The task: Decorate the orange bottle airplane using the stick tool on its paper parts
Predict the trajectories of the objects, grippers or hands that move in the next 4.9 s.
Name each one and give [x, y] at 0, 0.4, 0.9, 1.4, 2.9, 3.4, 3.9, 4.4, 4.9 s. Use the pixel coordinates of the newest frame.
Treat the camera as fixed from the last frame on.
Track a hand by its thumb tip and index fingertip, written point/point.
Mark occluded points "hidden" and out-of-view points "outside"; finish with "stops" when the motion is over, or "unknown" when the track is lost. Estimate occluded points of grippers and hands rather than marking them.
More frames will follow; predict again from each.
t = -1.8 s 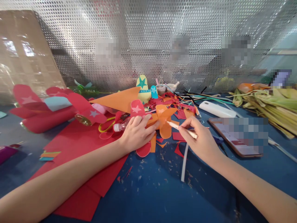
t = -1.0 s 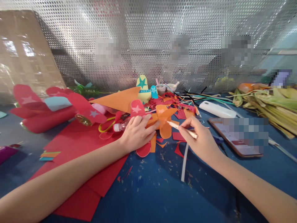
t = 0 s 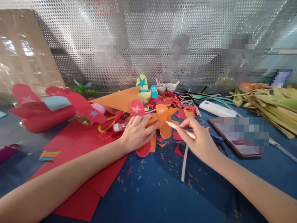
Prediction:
right hand: [178, 128]/[183, 132] [179, 127]/[184, 131] [178, 127]/[183, 131] [178, 127]/[183, 131] [179, 127]/[184, 131] [180, 127]/[184, 131] [182, 127]/[188, 133] [180, 124]/[184, 133] [178, 130]/[178, 128]

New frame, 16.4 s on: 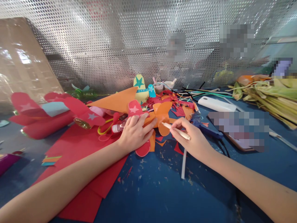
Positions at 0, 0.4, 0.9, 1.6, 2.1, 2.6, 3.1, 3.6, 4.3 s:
white stick tool: [176, 131] [176, 131] [176, 130] [177, 130] [177, 131] [177, 131] [176, 131] [176, 131] [187, 128]
right hand: [171, 130]/[173, 131] [171, 130]/[173, 131] [171, 130]/[174, 132] [172, 130]/[174, 132] [171, 130]/[174, 132] [172, 130]/[175, 132] [171, 130]/[174, 132] [172, 130]/[175, 132] [181, 123]/[185, 129]

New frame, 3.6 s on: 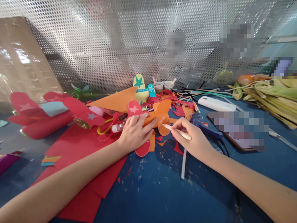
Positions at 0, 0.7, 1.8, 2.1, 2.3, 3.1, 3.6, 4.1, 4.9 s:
white stick tool: [176, 131] [187, 127] [182, 127] stops
right hand: [172, 130]/[175, 132] [181, 123]/[185, 128] [177, 124]/[178, 126] stops

